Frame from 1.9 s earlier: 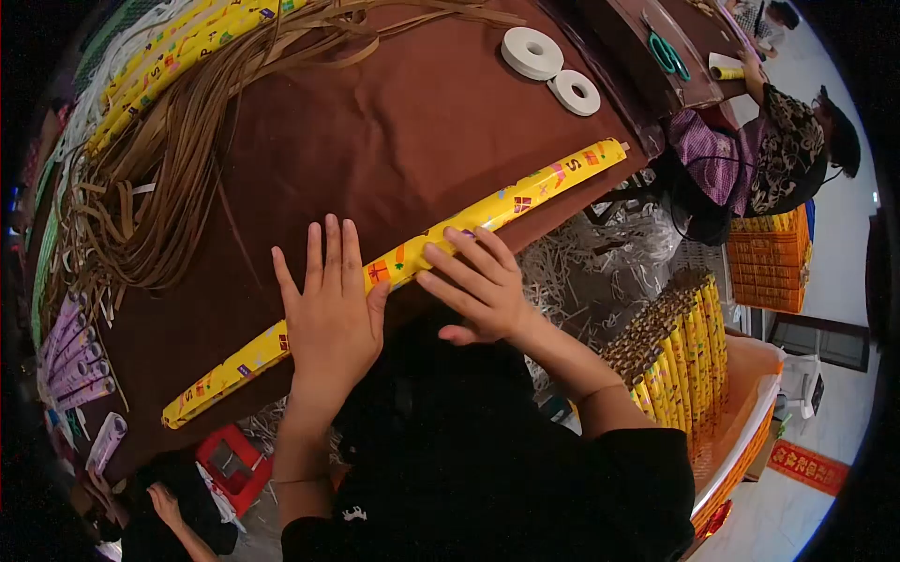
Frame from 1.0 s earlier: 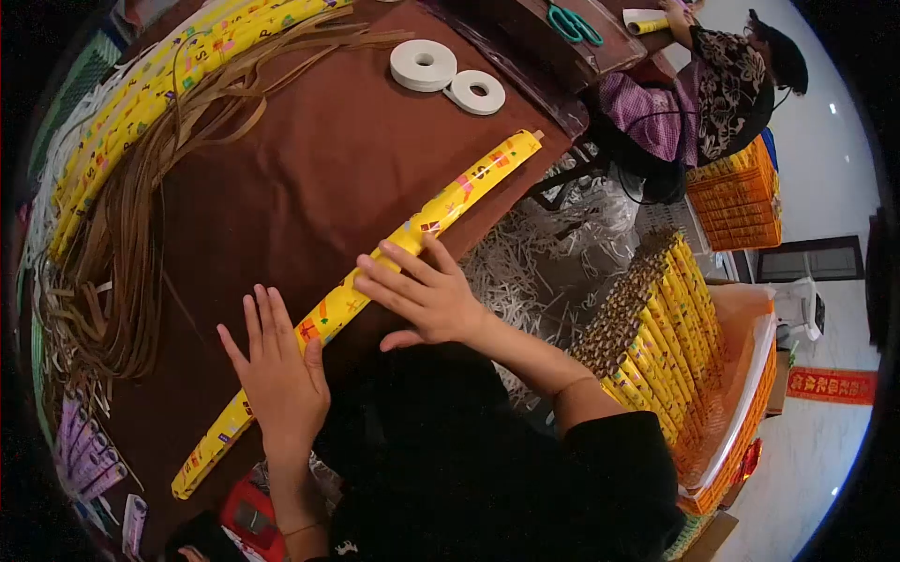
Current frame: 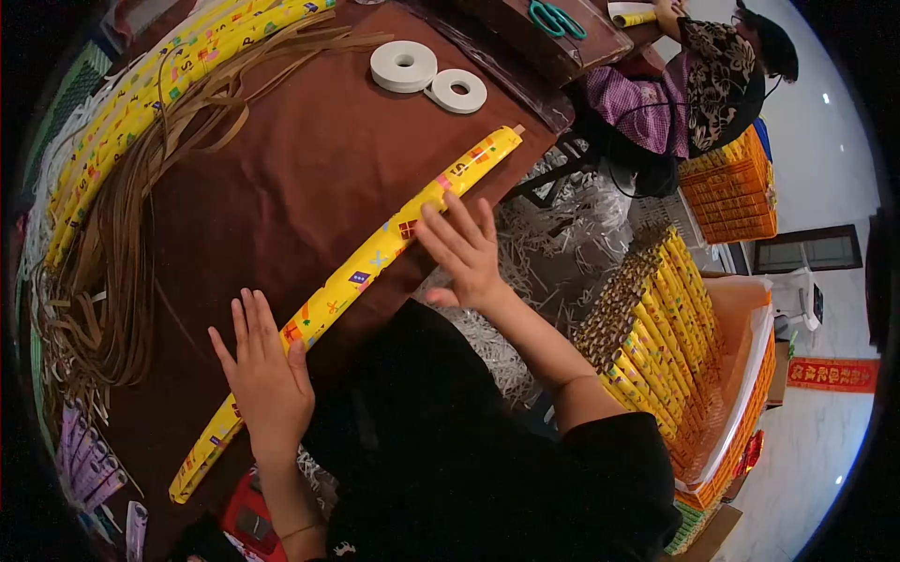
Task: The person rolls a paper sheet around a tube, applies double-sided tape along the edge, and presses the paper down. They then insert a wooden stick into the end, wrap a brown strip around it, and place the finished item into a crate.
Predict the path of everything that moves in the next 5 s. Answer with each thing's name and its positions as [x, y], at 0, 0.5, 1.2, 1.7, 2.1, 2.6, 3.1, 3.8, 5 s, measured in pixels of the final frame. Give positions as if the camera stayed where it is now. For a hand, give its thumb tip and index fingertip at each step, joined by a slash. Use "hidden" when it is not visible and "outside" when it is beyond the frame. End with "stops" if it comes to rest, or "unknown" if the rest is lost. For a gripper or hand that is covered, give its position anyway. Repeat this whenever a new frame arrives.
right hand: [417, 300]/[414, 226] [401, 298]/[404, 225] [433, 257]/[440, 187] [475, 204]/[486, 145] [441, 264]/[442, 186] [459, 244]/[473, 166] [431, 272]/[436, 188] [495, 186]/[517, 124] [474, 188]/[489, 134]

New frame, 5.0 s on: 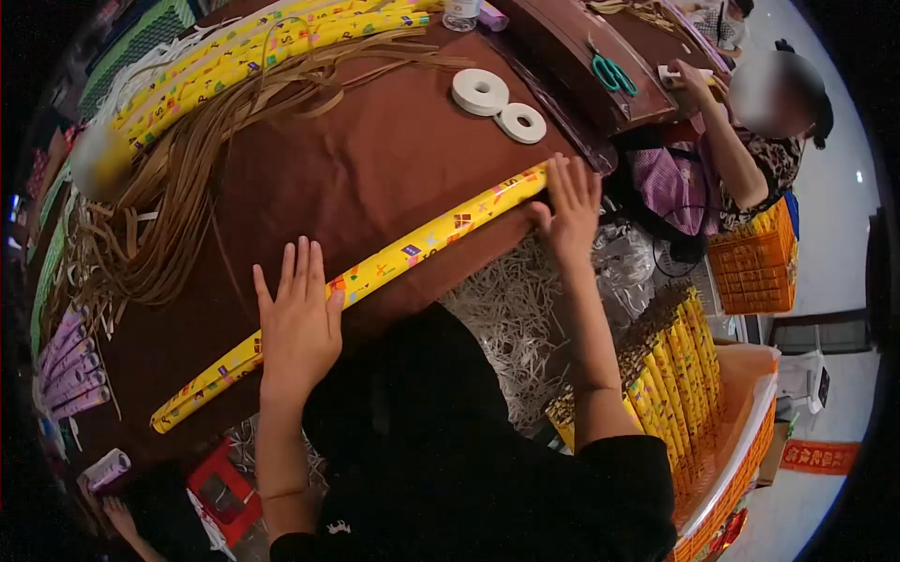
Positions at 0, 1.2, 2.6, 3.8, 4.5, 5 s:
yellow patterned paper-wrapped tube: [391, 261] [234, 357] [263, 345] [295, 336] stops
left hand: [334, 291]/[311, 246] [186, 409]/[155, 405] [180, 406]/[179, 398] [189, 410]/[194, 408] [192, 414]/[201, 411] [191, 415]/[186, 410]
right hand: [523, 205]/[543, 162] [197, 397]/[177, 387] [210, 421]/[185, 400] [258, 405]/[264, 398] [243, 388]/[255, 404] [260, 381]/[269, 406]

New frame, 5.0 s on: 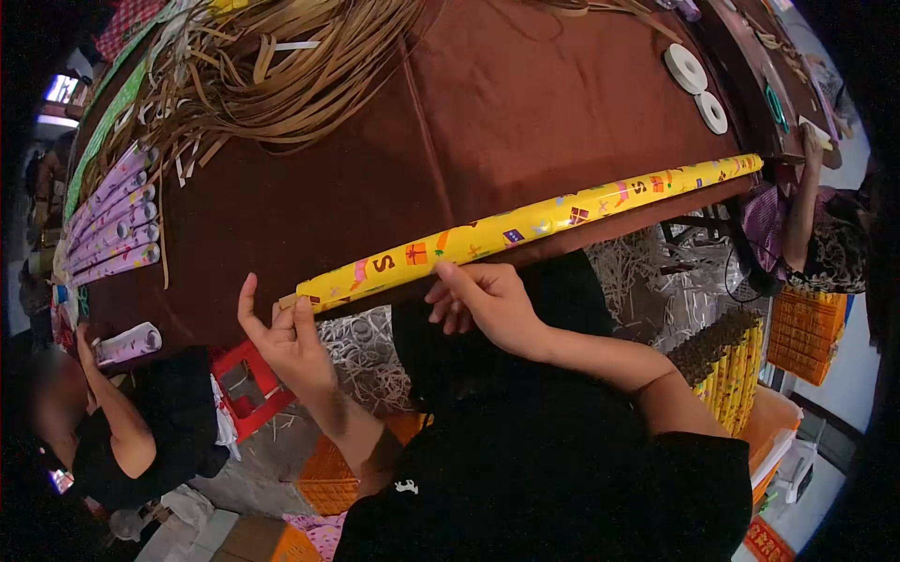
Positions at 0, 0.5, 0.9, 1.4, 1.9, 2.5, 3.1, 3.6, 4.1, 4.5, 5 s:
left hand: [297, 298]/[288, 289] [298, 293]/[251, 274] [291, 302]/[282, 284] [299, 296]/[256, 277] stops
right hand: [442, 269]/[431, 303] [513, 262]/[492, 294] [552, 220]/[540, 254] [550, 223]/[536, 244] [557, 247]/[548, 269] [569, 225]/[556, 246] [575, 219]/[558, 241] [580, 221]/[561, 243] [595, 216]/[585, 242] [620, 202]/[609, 240] [631, 217]/[634, 235]

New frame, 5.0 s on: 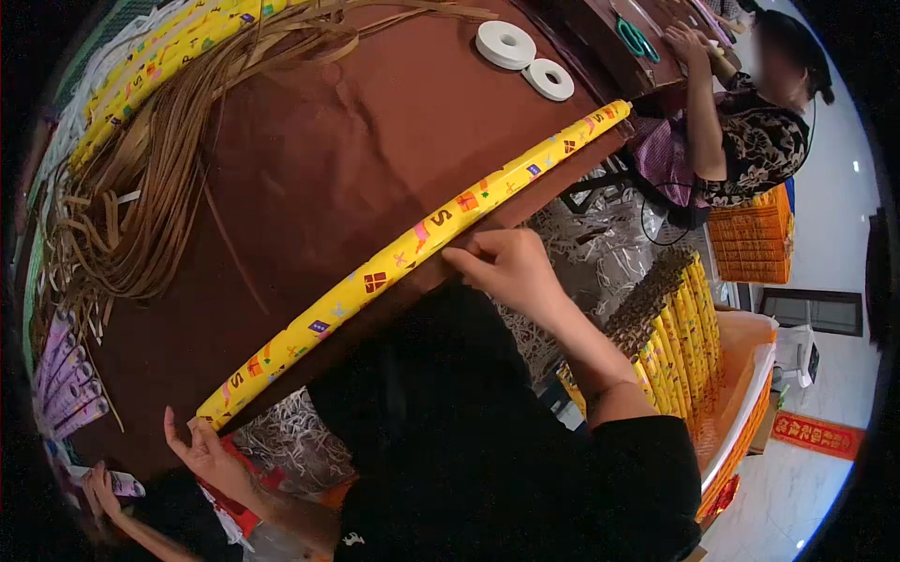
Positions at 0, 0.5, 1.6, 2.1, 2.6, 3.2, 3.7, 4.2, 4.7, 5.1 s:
yellow patterned paper-wrapped tube: [335, 305] [338, 305] [344, 299] [346, 296] [345, 295] [346, 298] [322, 317] [290, 348] [283, 353] [278, 357]
left hand: [194, 418]/[168, 407] [195, 417]/[172, 404] [195, 417]/[172, 405] [195, 418]/[173, 405] [193, 417]/[169, 404] [194, 417]/[170, 405] [201, 420]/[175, 407] [206, 423]/[164, 399] [209, 431]/[170, 419] [209, 442]/[174, 444]
right hand: [447, 253]/[463, 266] [449, 278]/[461, 196] [464, 225]/[515, 149] [528, 165]/[566, 129] [514, 178]/[542, 138] [505, 190]/[539, 139] [504, 187]/[517, 141] [274, 446]/[224, 385] [249, 443]/[200, 415] [253, 443]/[204, 416]

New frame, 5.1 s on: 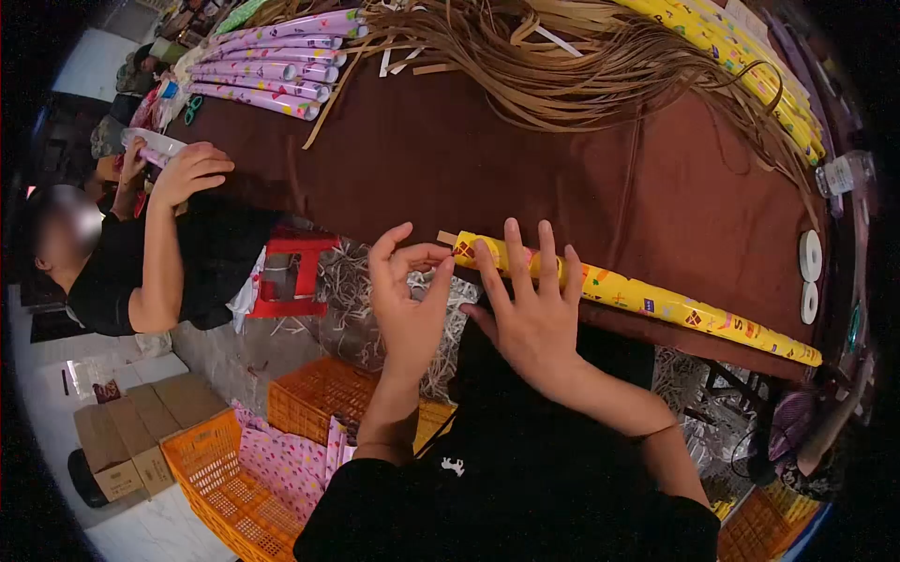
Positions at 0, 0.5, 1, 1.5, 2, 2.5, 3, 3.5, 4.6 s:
yellow patterned paper-wrapped tube: [627, 294] [629, 295] [631, 295] [635, 295] [663, 301] [720, 316] [607, 241] [696, 290] [816, 202]
left hand: [447, 262]/[409, 224] [456, 259]/[417, 220] [448, 253]/[413, 218] [451, 255]/[414, 220] [439, 246]/[413, 211] [365, 190]/[401, 151] [327, 109]/[356, 95] [345, 180]/[332, 152] [837, 276]/[840, 275]
right hand: [476, 306]/[484, 245] [472, 306]/[481, 246] [474, 306]/[480, 245] [474, 306]/[480, 246] [559, 338]/[600, 273] [746, 370]/[786, 345] [806, 382]/[815, 371] [775, 357]/[804, 337] [703, 410]/[680, 401]

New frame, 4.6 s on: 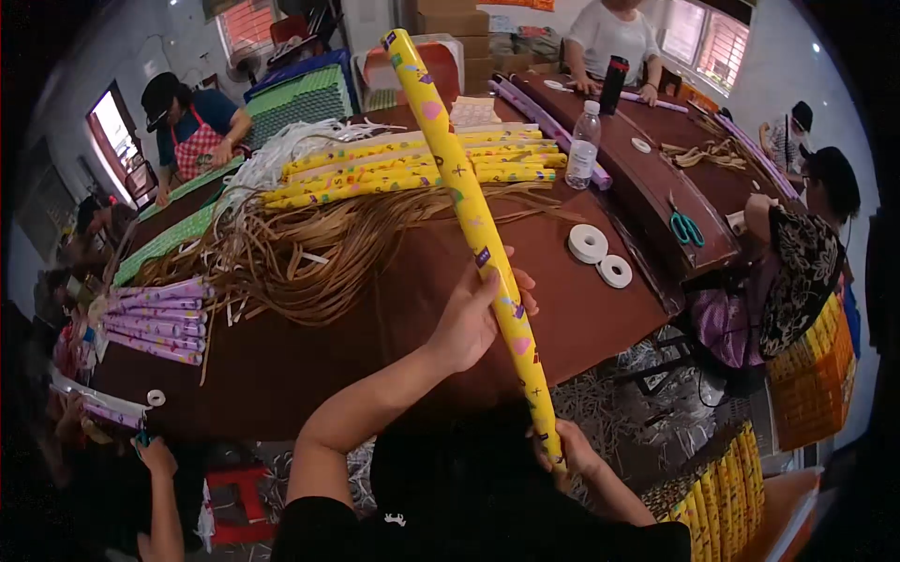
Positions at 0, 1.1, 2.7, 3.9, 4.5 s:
yellow patterned paper-wrapped tube: [478, 232] [557, 322] [714, 521] hidden hidden
left hand: [484, 264]/[512, 253] [411, 227]/[416, 232] [574, 369]/[581, 361] [516, 336]/[521, 322] [513, 338]/[524, 320]
right hand: [553, 420]/[529, 429] [620, 386]/[665, 386] [709, 514]/[706, 517] [446, 175]/[443, 170] [449, 180]/[447, 170]

